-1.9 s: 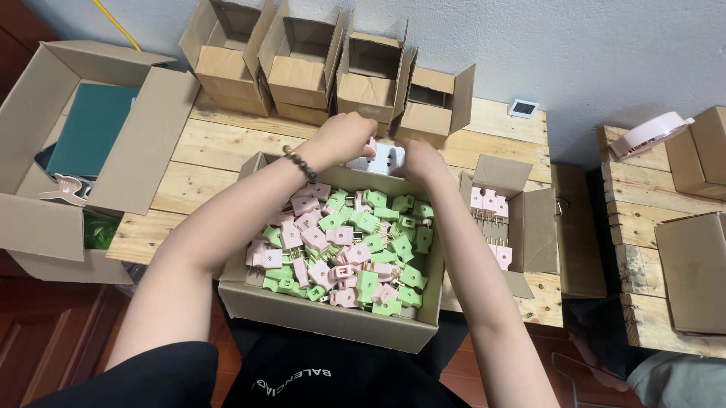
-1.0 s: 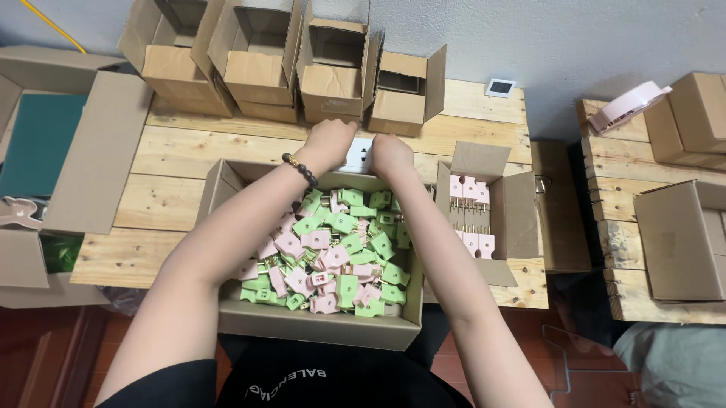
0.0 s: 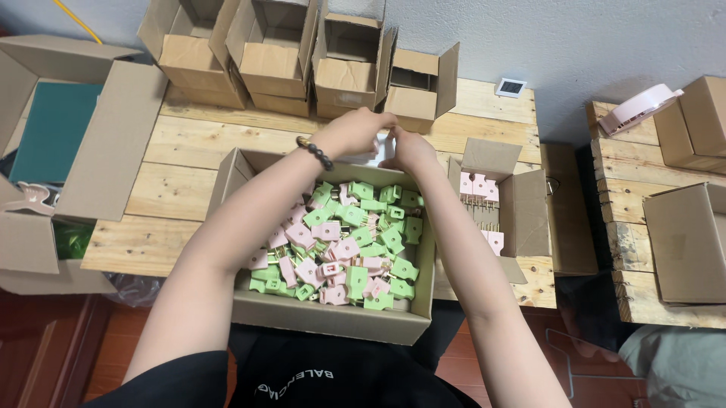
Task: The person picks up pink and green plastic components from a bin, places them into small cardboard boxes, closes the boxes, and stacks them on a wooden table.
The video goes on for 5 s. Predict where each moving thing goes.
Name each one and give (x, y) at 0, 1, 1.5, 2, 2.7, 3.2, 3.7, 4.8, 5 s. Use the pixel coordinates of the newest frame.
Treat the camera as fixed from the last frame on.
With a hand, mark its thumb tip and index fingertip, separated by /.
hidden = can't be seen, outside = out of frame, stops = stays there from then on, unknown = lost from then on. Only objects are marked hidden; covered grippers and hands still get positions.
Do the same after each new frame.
pink plug: hidden hidden (358, 144) (383, 155) (493, 183) (496, 185) (492, 183) (484, 185) (484, 185)
left hand: (375, 151)/(391, 125) (376, 149)/(377, 140) (360, 158)/(369, 132) (374, 173)/(380, 144) (353, 142)/(356, 131) stops
right hand: (380, 168)/(391, 141) (382, 167)/(392, 141) (390, 149)/(397, 135) (390, 163)/(398, 143) (499, 189)/(501, 187) (498, 210)/(496, 191) (493, 211)/(491, 182) (354, 197)/(345, 192) (363, 202)/(359, 198)

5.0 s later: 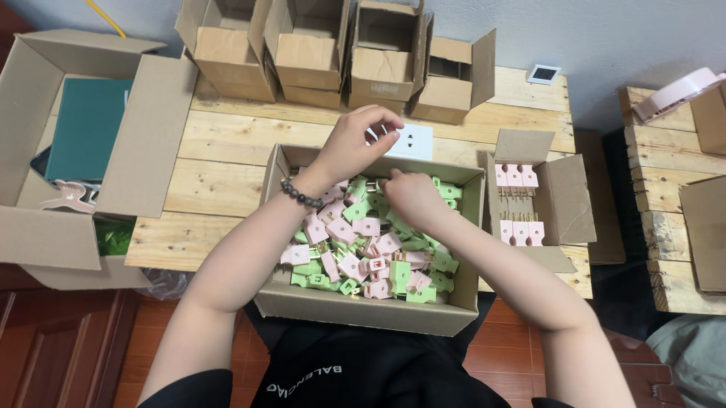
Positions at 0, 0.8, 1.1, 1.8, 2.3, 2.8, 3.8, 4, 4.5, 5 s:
left hand: (396, 134)/(401, 127) (420, 180)/(424, 145) (423, 183)/(419, 145) (412, 169)/(427, 144) (415, 185)/(419, 147) (418, 183)/(418, 145) (420, 185)/(429, 154) (419, 194)/(424, 152) (414, 182)/(430, 152) (416, 179)/(417, 150)
right hand: (396, 196)/(391, 192) (460, 178)/(453, 149) (446, 180)/(448, 152) (428, 194)/(441, 169) (442, 182)/(454, 157) (429, 181)/(434, 158) (427, 191)/(436, 157) (440, 193)/(443, 163) (417, 196)/(429, 166) (447, 187)/(444, 157)

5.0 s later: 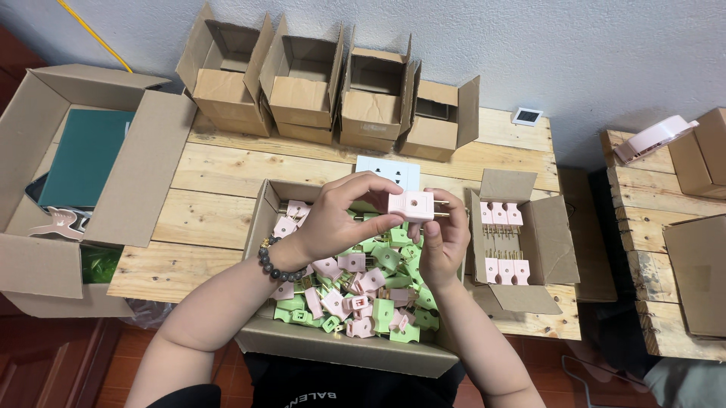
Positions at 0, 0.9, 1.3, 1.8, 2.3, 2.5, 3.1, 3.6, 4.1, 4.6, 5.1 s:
pink plug: (412, 205) (414, 204) (402, 208) (406, 212) (399, 208) (403, 209) (408, 205) (404, 211) (404, 198) (404, 201) (404, 181)
left hand: (399, 217)/(400, 188) (401, 215)/(399, 190) (406, 225)/(408, 188) (406, 223)/(410, 191) (407, 225)/(403, 189) (406, 226)/(405, 192) (401, 217)/(409, 181) (404, 224)/(408, 191) (400, 215)/(404, 176) (395, 210)/(403, 183) (394, 196)/(401, 170)
right hand: (431, 224)/(430, 193) (437, 219)/(430, 193) (413, 221)/(407, 186) (414, 225)/(422, 190) (415, 215)/(404, 190) (412, 214)/(405, 190) (428, 222)/(435, 194) (412, 214)/(411, 182) (417, 217)/(424, 185) (406, 220)/(423, 192) (427, 195)/(421, 175)

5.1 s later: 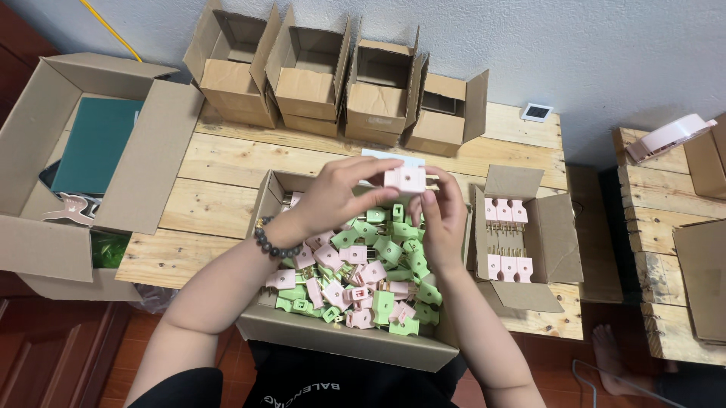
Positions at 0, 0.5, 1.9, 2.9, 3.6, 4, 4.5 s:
pink plug: (406, 179) (385, 162) (403, 154) hidden hidden (400, 148) (388, 149)
left hand: (395, 193)/(403, 167) (377, 164)/(380, 157) (401, 158)/(411, 153) (402, 159)/(405, 156) (403, 155)/(404, 156) (397, 161)/(402, 141) (385, 156)/(397, 135)
right hand: (429, 193)/(424, 173) (404, 184)/(413, 153) (407, 188)/(416, 159) (406, 190)/(418, 161) (410, 185)/(416, 161) (408, 187)/(414, 160) (409, 143)/(399, 130)

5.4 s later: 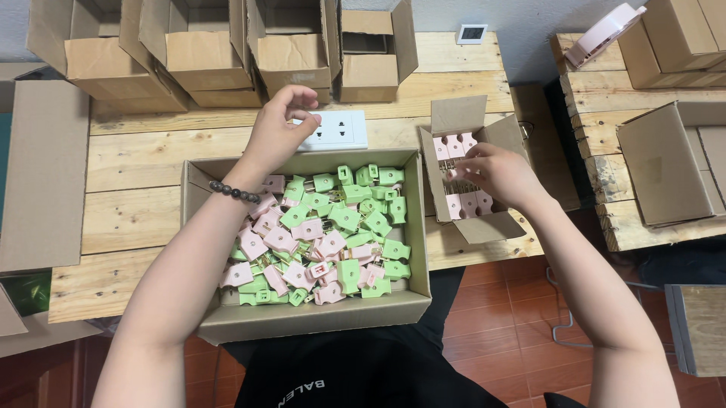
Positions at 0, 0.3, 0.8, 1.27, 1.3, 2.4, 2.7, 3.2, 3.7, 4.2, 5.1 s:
pink plug: (463, 173) (465, 175) (459, 176) (457, 176) (457, 177) (480, 187) stops
small cardboard box of pink plugs: (472, 176) (472, 176) (472, 176) (472, 176) (472, 176) (472, 176) (469, 179) (469, 180) (470, 190) (473, 195) (482, 194)
large cardboard bin of pink and green plugs: (306, 243) (306, 243) (306, 243) (306, 243) (306, 243) (306, 243) (306, 243) (306, 243) (293, 248) (288, 255) (288, 255)
left hand: (319, 122)/(316, 96) (319, 122)/(316, 97) (322, 126)/(325, 109) (321, 129)/(327, 113) (321, 129)/(327, 114) (430, 168)/(428, 152) (454, 153)/(454, 155) (425, 177)/(414, 152) (343, 165)/(384, 149) (429, 158)/(424, 125) (443, 200)/(472, 169)
right hand: (466, 178)/(460, 169) (463, 184)/(454, 175) (465, 184)/(457, 180) (466, 179)/(460, 179) (466, 180)/(459, 179) (439, 237)/(501, 231) (441, 230)/(494, 227) (443, 231)/(491, 225) (459, 239)/(509, 209) (475, 248)/(539, 223) (491, 247)/(486, 219)

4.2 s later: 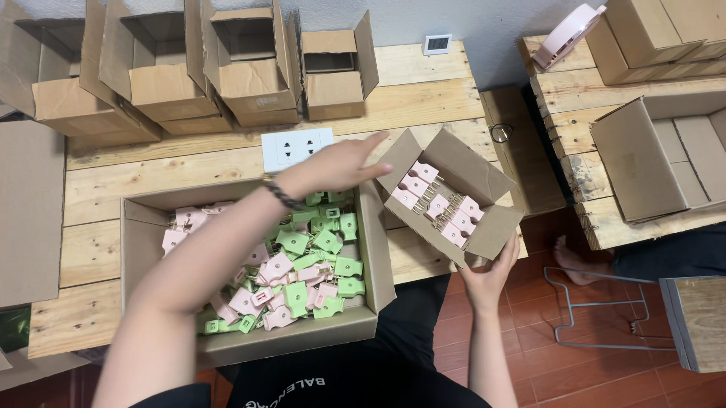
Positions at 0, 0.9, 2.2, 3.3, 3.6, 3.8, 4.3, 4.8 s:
small cardboard box of pink plugs: (444, 203) (450, 201) (459, 256) (512, 236) (453, 63) (385, 59) (359, 71) (375, 70)
small empty cardboard box: (334, 74) (334, 74) (334, 74) (363, 43) outside outside (64, 95) (86, 97)
left hand: (391, 170)/(388, 137) (415, 209)/(443, 176) (429, 268)/(457, 237) (376, 120)/(370, 73) (166, 144)/(81, 106) (173, 156)/(92, 130) (220, 169)/(152, 129) (221, 171)/(159, 129)
right hand: (453, 255)/(514, 226) (466, 254)/(462, 226) (454, 304)/(482, 282) (536, 273)/(570, 258) (460, 114)/(480, 126) (398, 78)/(398, 96) (366, 81)/(385, 108) (381, 80)/(397, 105)

